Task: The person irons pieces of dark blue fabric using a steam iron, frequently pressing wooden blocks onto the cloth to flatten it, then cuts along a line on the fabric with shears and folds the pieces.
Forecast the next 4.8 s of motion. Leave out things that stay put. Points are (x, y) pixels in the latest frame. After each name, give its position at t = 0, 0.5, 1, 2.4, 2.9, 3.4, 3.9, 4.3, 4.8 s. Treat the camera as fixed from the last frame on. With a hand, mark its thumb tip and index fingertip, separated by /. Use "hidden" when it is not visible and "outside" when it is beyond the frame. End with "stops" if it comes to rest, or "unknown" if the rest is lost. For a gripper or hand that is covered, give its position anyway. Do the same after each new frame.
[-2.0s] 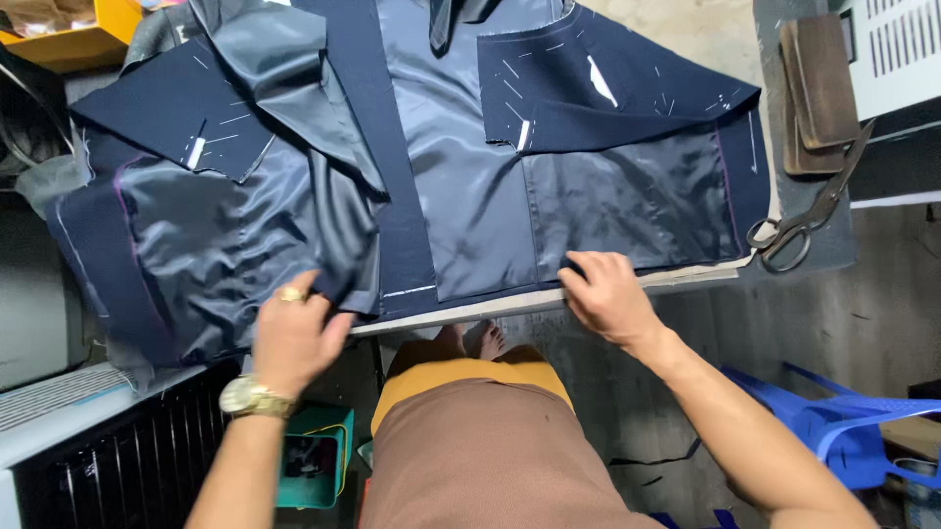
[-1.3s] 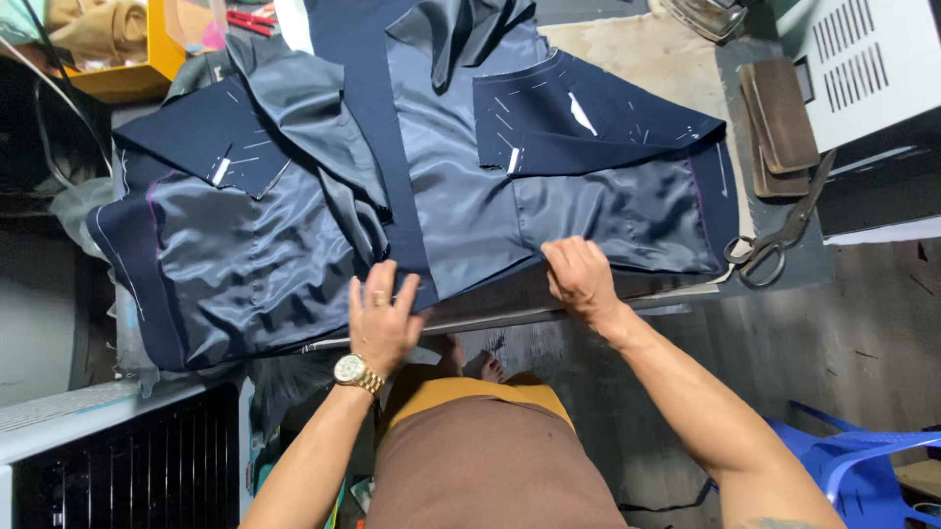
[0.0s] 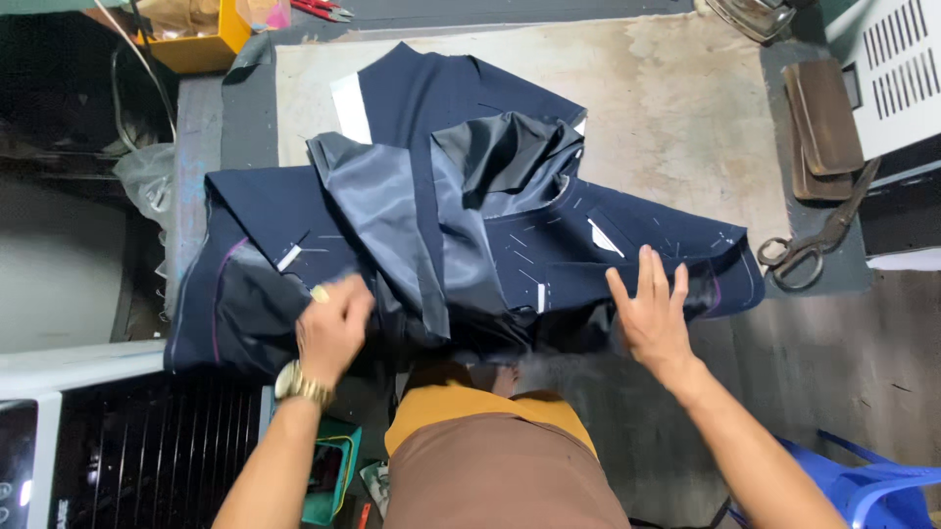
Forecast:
dark blue lined jacket: (456, 235) (444, 209) (440, 195) (454, 197) (459, 195) (460, 225) (454, 159) (454, 159) (461, 212)
left hand: (364, 296)/(364, 290) (388, 191)/(387, 190) (326, 187)/(316, 168) (240, 231)/(215, 237) (220, 244)/(189, 244) (214, 224)/(203, 201) (384, 93)/(362, 66) (422, 111)/(419, 85) (388, 255)/(374, 255)
right hand: (627, 294)/(609, 273) (726, 171)/(759, 135) (560, 232)/(563, 241) (731, 198)/(765, 214) (757, 222)/(785, 228) (746, 214)/(772, 196) (547, 89)/(565, 68) (478, 158)/(486, 132) (541, 267)/(544, 263)

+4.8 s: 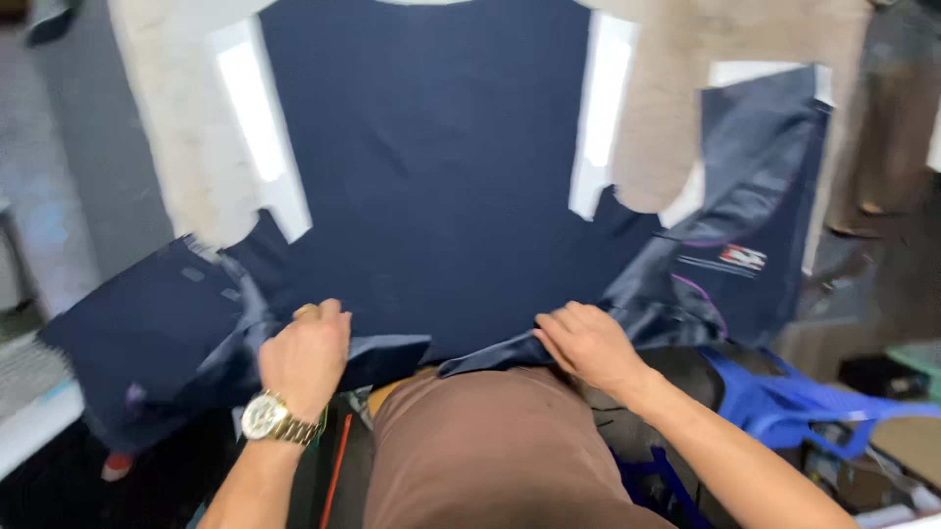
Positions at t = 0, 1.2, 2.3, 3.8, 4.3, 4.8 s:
steam iron: outside outside outside outside (831, 177) (688, 3)
dark wooden block: (892, 131) (892, 131) (892, 131) (337, 284) (177, 116) (148, 121)
left hand: (345, 317)/(326, 317) (131, 283)/(115, 297) (316, 67)/(293, 5) (388, 313)/(327, 295) (206, 160)/(157, 114) (306, 215)/(307, 185)
right hand: (537, 334)/(539, 324) (782, 262)/(807, 250) (508, 63)/(527, 23) unknown

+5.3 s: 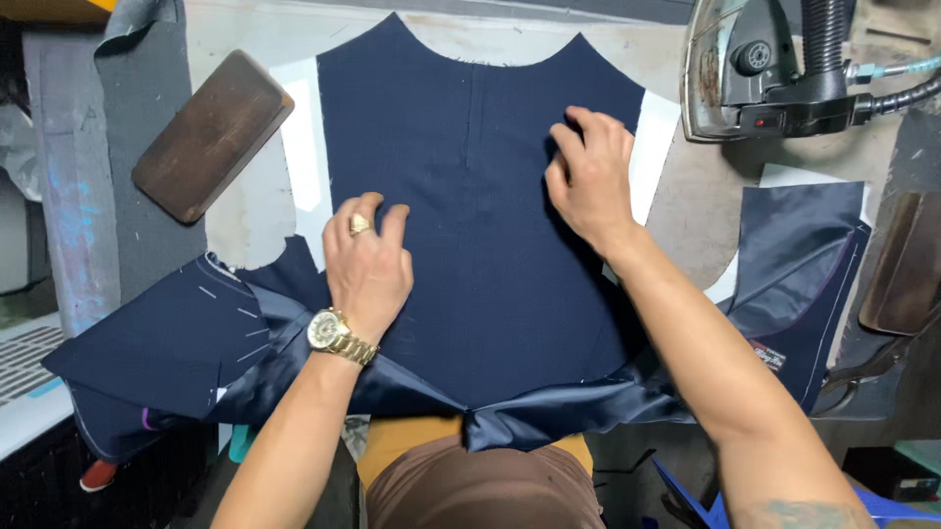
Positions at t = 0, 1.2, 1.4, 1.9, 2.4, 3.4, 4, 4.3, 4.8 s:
steam iron: (765, 71) (765, 71) (765, 71) (765, 71) (765, 71) hidden (491, 314) (468, 298) (465, 276)
dark wooden block: (212, 137) (212, 137) (212, 137) (212, 137) (212, 137) (332, 174) (241, 138) stops
left hand: (382, 245)/(393, 214) (358, 252)/(378, 230) (361, 272)/(378, 254) (377, 294)/(389, 272) (368, 237)/(372, 210) (326, 217)/(317, 170) (243, 184)/(219, 139) (238, 180)/(213, 140) (247, 179)/(216, 137)
right hand: (572, 154)/(562, 134) (568, 193)/(576, 179) (575, 193)/(581, 180) (550, 230)/(542, 222) (586, 220)/(579, 207) unknown

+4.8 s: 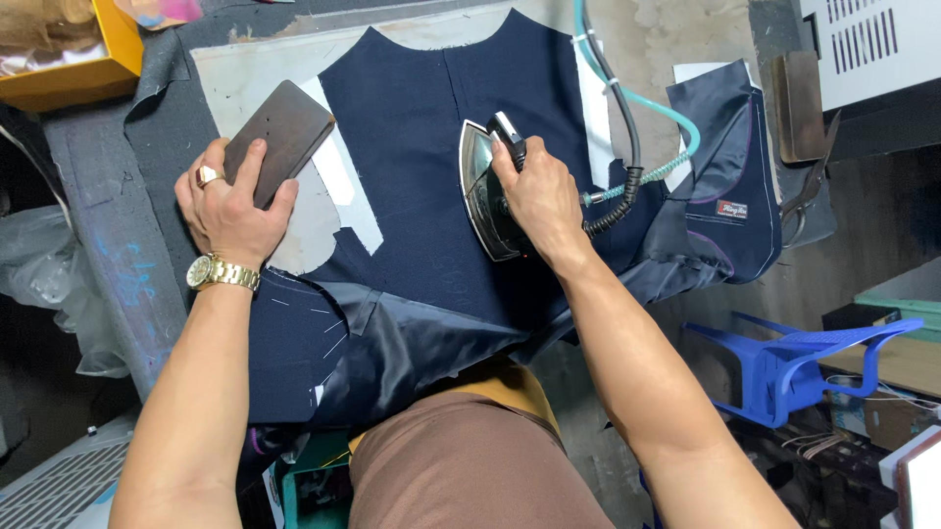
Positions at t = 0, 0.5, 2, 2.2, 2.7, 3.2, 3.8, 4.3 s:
steam iron: (501, 191) (500, 191) (493, 164) (501, 185) (499, 171) (492, 162) (498, 159) (496, 155)
dark wooden block: (273, 143) (273, 143) (273, 143) (273, 143) (273, 142) (271, 142) (503, 265) (484, 257)
left hand: (292, 178)/(262, 144) (293, 180)/(262, 146) (287, 178)/(260, 146) (295, 177)/(260, 146) (293, 176)/(260, 146) (289, 180)/(258, 147) (489, 291)/(499, 258) (488, 291)/(495, 252)
right hand: (498, 144)/(521, 166) (496, 143)/(520, 165) (487, 113)/(511, 140) (493, 139)/(516, 161) (491, 122)/(515, 145) (485, 107)/(509, 134) (488, 105)/(508, 137) (486, 99)/(507, 128)

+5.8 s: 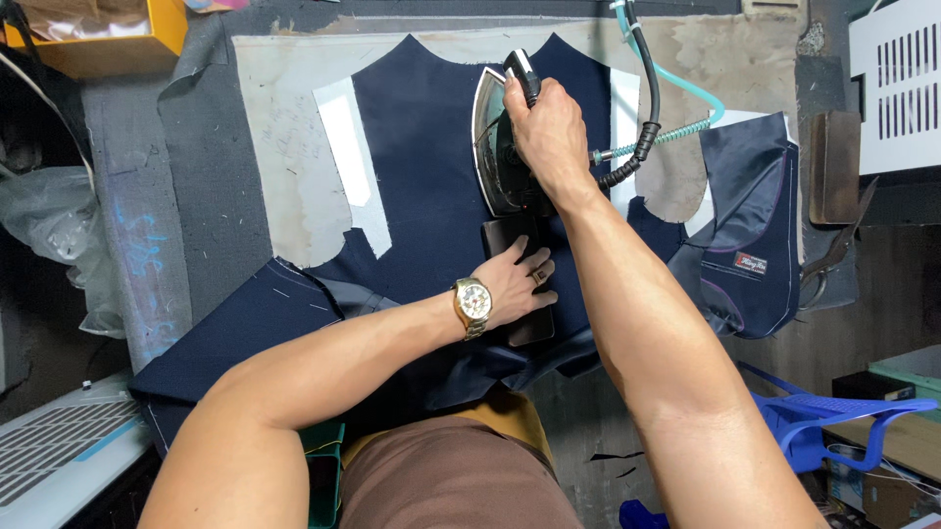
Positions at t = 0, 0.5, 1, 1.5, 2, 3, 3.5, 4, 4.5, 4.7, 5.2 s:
steam iron: (515, 141) (514, 135) (516, 126) (514, 118) (511, 113) (510, 110) (510, 109) (525, 83) outside outside (583, 225)
dark wooden block: (519, 279) (518, 269) (516, 258) (515, 254) (515, 247) (513, 246) (513, 246) (519, 242) (505, 162) (504, 91) (496, 83)
left hand: (535, 302)/(551, 294) (524, 347)/(542, 295) (518, 334)/(540, 288) (518, 327)/(539, 285) (517, 318)/(534, 277) (515, 318)/(533, 275) (518, 318)/(532, 276) (556, 280)/(532, 235) (531, 199)/(516, 158) (533, 139)/(509, 95) (531, 119)/(493, 57)
right hand: (512, 79)/(529, 112) (509, 70)/(530, 102) (511, 56)/(531, 91) (508, 49)/(530, 80) (505, 41)/(527, 77) (503, 38)/(527, 70) (503, 38)/(525, 70) (506, 3)/(519, 53) outside outside (572, 201)/(591, 212)

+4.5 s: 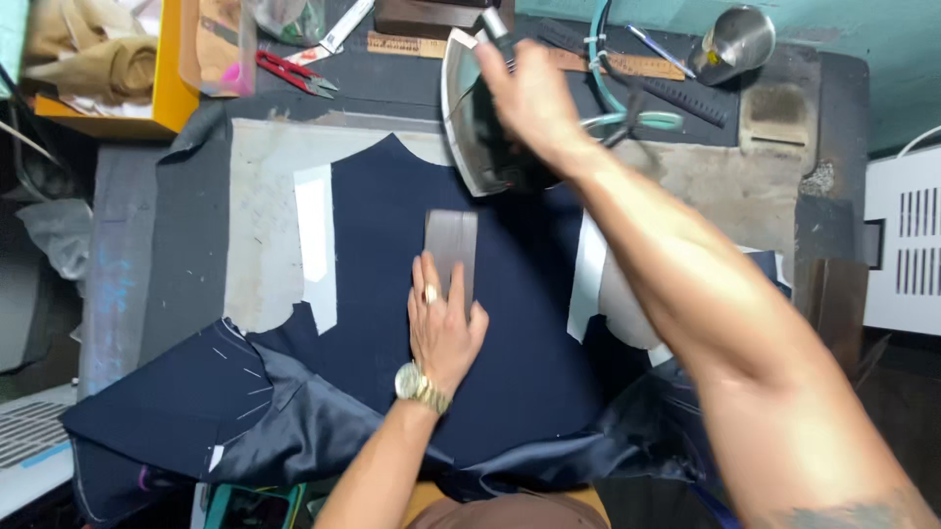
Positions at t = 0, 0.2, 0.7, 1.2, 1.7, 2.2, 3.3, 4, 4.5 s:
steam iron: (497, 115) (580, 143) (506, 346) (509, 313) (516, 241) (561, 218) (560, 248) (628, 202) (424, 282)
dark wooden block: (450, 264) (461, 197) (460, 186) (461, 152) (377, 246) (389, 280) (395, 278) (406, 224) (202, 212)
left hand: (472, 304)/(459, 263) (486, 245)/(466, 202) (492, 223)/(460, 163) (485, 185)/(456, 132) (401, 267)/(377, 212) (406, 305)/(391, 266) (413, 298)/(397, 267) (420, 249)/(406, 212) (222, 234)/(203, 199)
right hand: (482, 49)/(497, 72) (564, 89)/(592, 126) (492, 324)/(522, 332) (497, 287)/(530, 300) (504, 204)/(533, 217) (557, 178)/(591, 199) (541, 248)/(570, 241) (618, 154)/(636, 184) (420, 254)/(451, 274)

